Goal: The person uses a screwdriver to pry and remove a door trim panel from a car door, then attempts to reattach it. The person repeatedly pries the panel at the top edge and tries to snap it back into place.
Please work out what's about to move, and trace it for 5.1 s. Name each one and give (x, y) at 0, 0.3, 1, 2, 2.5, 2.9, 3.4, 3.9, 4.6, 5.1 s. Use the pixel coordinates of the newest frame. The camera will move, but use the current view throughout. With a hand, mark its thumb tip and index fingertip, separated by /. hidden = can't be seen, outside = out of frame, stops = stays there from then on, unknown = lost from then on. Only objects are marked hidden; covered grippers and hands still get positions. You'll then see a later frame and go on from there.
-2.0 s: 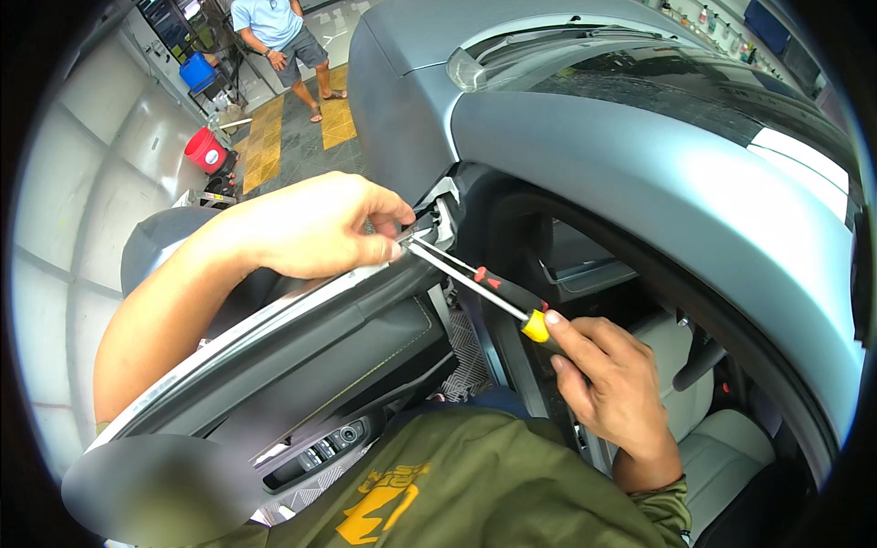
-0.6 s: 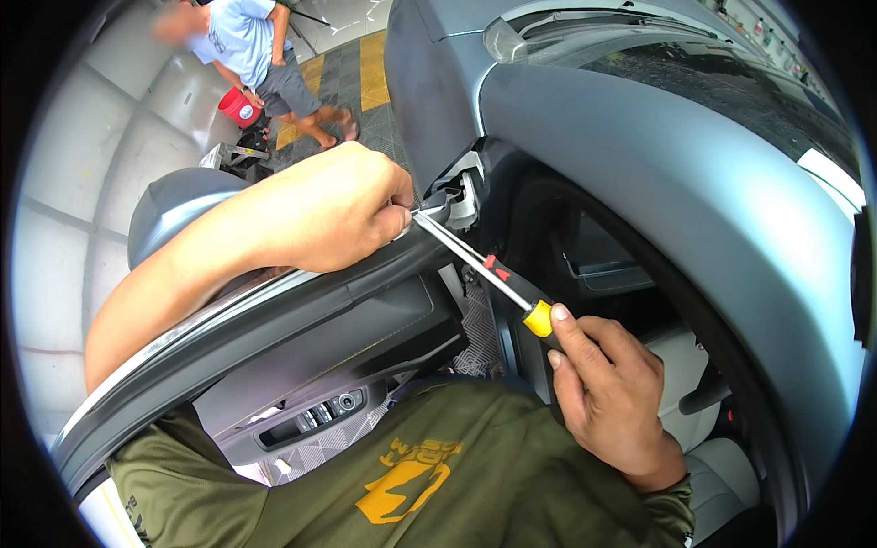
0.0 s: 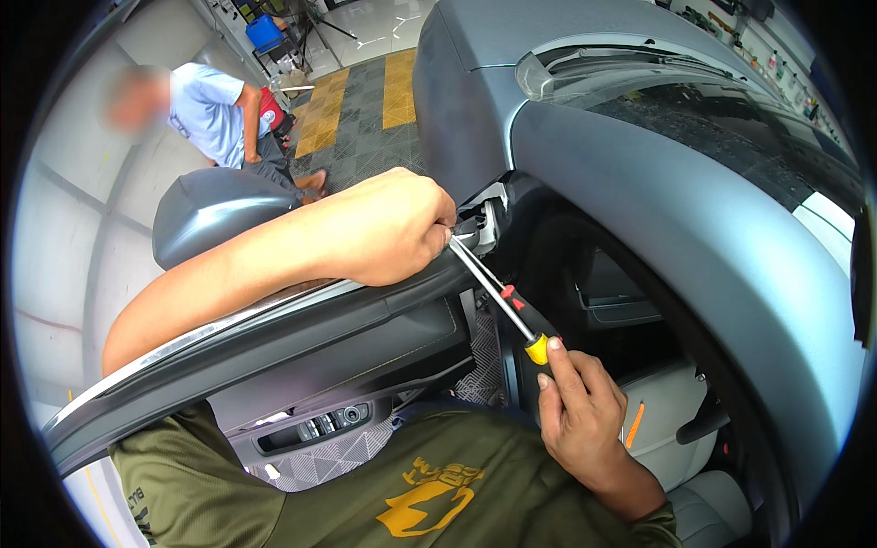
yellow and black screwdriver: (537, 347) (536, 345) (549, 354) (537, 354) (539, 362) (576, 346) (564, 341) (526, 361) (548, 360) (545, 374)
chrome window trim strip: (281, 300) (299, 289) (276, 331) (286, 331) (294, 336) (293, 330) (285, 336) (288, 331) (294, 335) (312, 362)
left hand: (441, 234)/(437, 230) (454, 229)/(457, 220) (265, 350)/(258, 333) (261, 338)/(245, 341) (264, 341)/(247, 343) (261, 339)/(240, 340) (261, 345)/(241, 350) (267, 339)/(247, 340) (270, 351)/(249, 346) (266, 362)/(252, 350)
right hand: (542, 380)/(550, 340) (539, 377)/(550, 340) (550, 383)/(557, 344) (539, 381)/(547, 345) (540, 382)/(546, 348) (587, 370)/(582, 325) (576, 369)/(573, 325) (529, 385)/(535, 348) (548, 380)/(554, 344) (540, 396)/(535, 350)

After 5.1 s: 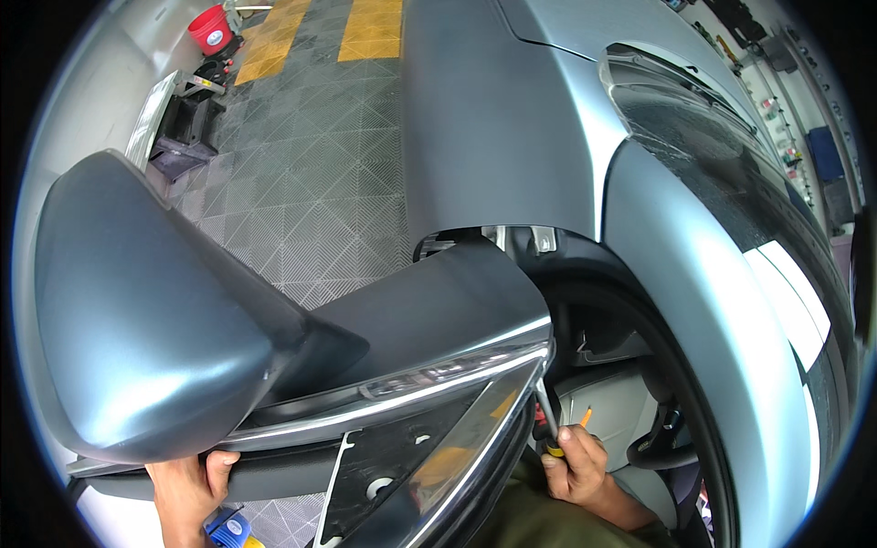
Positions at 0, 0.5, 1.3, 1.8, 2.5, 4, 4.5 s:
yellow and black screwdriver: (555, 444) (549, 442) (540, 443) (568, 425) (572, 421) (560, 435) (559, 432)
red and black screwdriver: (553, 412) (553, 412) (553, 412) (553, 412) (553, 412) (566, 390) (558, 388)
chrome window trim strip: (281, 430) (280, 429) (273, 436) (247, 420) hidden hidden hidden
left hand: (231, 454)/(198, 415) (229, 451)/(197, 426) (228, 471)/(197, 447) (245, 444)/(212, 427) (209, 419)/(202, 399) (198, 406)/(192, 380) (205, 415)/(199, 387)
right hand: (541, 455)/(555, 428) (535, 452)/(552, 427) (523, 455)/(541, 426) (560, 438)/(569, 410) (565, 452)/(572, 389) (554, 393)/(551, 377) (549, 387)/(538, 370)

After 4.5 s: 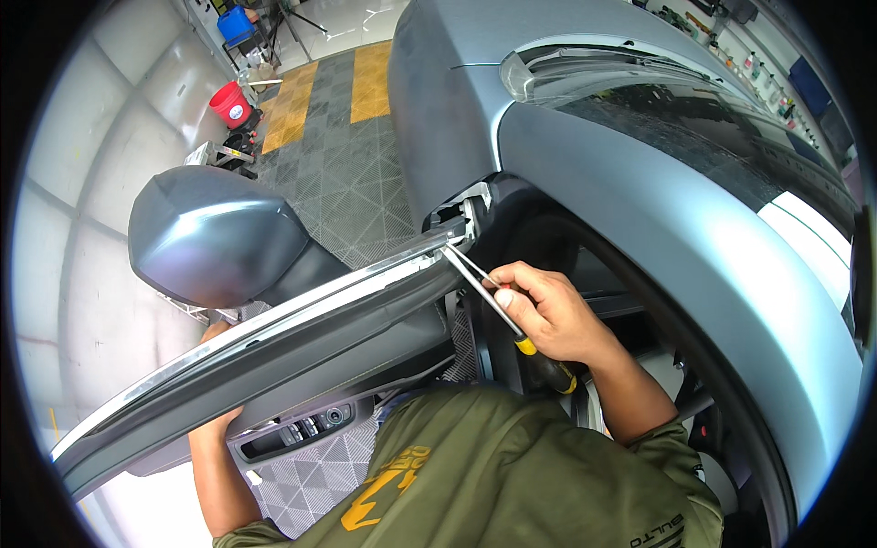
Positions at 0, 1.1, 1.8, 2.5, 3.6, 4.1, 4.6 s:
red and black screwdriver: (500, 286) (484, 314) (486, 277) (481, 285) (482, 274) (497, 279) (513, 283)
chrome window trim strip: hidden hidden hidden hidden (270, 328) (282, 337) (249, 354)
left hand: (241, 358)/(241, 342) (239, 361)/(236, 343) (235, 359)/(225, 357) (243, 350)/(231, 346) (251, 353)/(243, 341) (279, 348)/(252, 338) (291, 343)/(264, 329)
right hand: (498, 293)/(492, 286) (489, 326)/(471, 315) (492, 290)/(483, 271) (486, 306)/(475, 267) (494, 298)/(478, 265) (505, 295)/(491, 270) (518, 259)/(512, 217)

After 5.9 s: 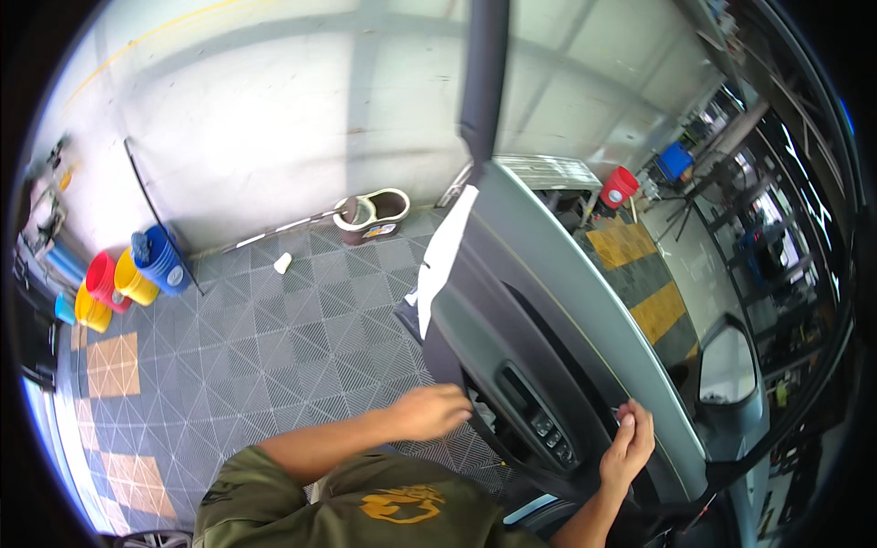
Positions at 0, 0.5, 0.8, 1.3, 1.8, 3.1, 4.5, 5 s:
chrome window trim strip: hidden hidden hidden (531, 246) (531, 246) (531, 246) (572, 362) (567, 361)
blue-gray car door with side mirror: (562, 349) (562, 349) (574, 390) (518, 359) (517, 339) (585, 354) (698, 393) (698, 393)
left hand: (467, 420)/(471, 409) (327, 340)/(327, 337) (306, 248)/(304, 249) (398, 187)/(401, 189) (451, 194)/(455, 199) (659, 330)/(657, 337) (710, 491)/(710, 500) (710, 492)/(711, 498)
right hand: (630, 417)/(628, 405) (540, 171)/(558, 160) (539, 168)/(548, 153) (496, 127)/(526, 140) (474, 131)/(500, 146) (601, 279)/(611, 291) (625, 339)/(637, 352) (622, 350)/(636, 353)

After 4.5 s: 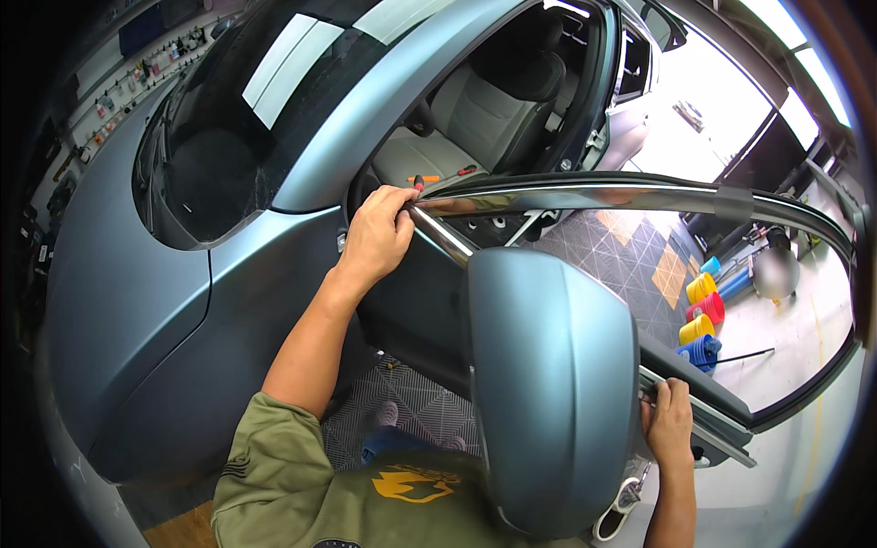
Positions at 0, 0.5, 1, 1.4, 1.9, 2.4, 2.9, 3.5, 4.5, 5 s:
chrome window trim strip: (647, 378) (662, 368) (655, 391) (667, 379) (676, 368) (715, 399) (723, 404) (706, 402) (592, 349) (604, 361)
blue-gray car door with side mirror: (562, 384) (562, 384) (562, 384) (562, 384) (562, 384) (550, 376) (555, 368) (539, 366) (597, 392) (597, 392)
left hand: (404, 211)/(414, 193) (405, 208)/(414, 196) (406, 204)/(416, 191) (406, 206)/(414, 191) (395, 205)/(407, 191) (395, 210)/(402, 197) (406, 212)/(418, 200) (400, 216)/(411, 202) (369, 184)/(375, 195) (388, 188)/(389, 197)
right hand: (648, 404)/(659, 382) (659, 384)/(676, 368) (633, 401)/(658, 394) (645, 388)/(667, 382) (645, 384)/(668, 378) (665, 373)/(674, 374) (661, 384)/(670, 376) (663, 379)/(669, 374) (619, 381)/(637, 366) (630, 384)/(650, 374)

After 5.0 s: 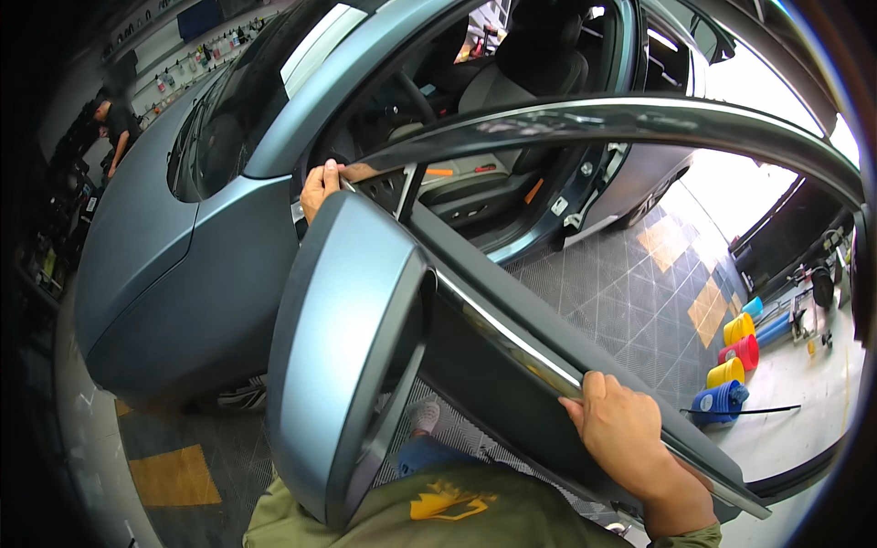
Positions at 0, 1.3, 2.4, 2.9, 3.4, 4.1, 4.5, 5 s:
chrome window trim strip: (555, 374) (500, 397) (564, 362) (686, 432) (692, 472) (640, 465) (620, 422) (620, 422)
blue-gray car door with side mirror: (521, 404) (521, 404) (523, 420) (512, 378) (532, 390) (477, 360) (514, 423) (559, 443)
left hand: (334, 162)/(343, 171) (285, 276)/(283, 255) (334, 423)/(332, 418) (335, 412)/(339, 408) (328, 216)/(326, 195) (373, 170)/(370, 170) (388, 156)/(385, 161) (355, 325)/(365, 307)
right hand: (566, 406)/(595, 399) (553, 418)/(571, 406) (577, 418)/(591, 376) (598, 424)/(621, 380) (607, 432)/(626, 398) (521, 448)/(566, 418) (495, 488)/(535, 485) outside

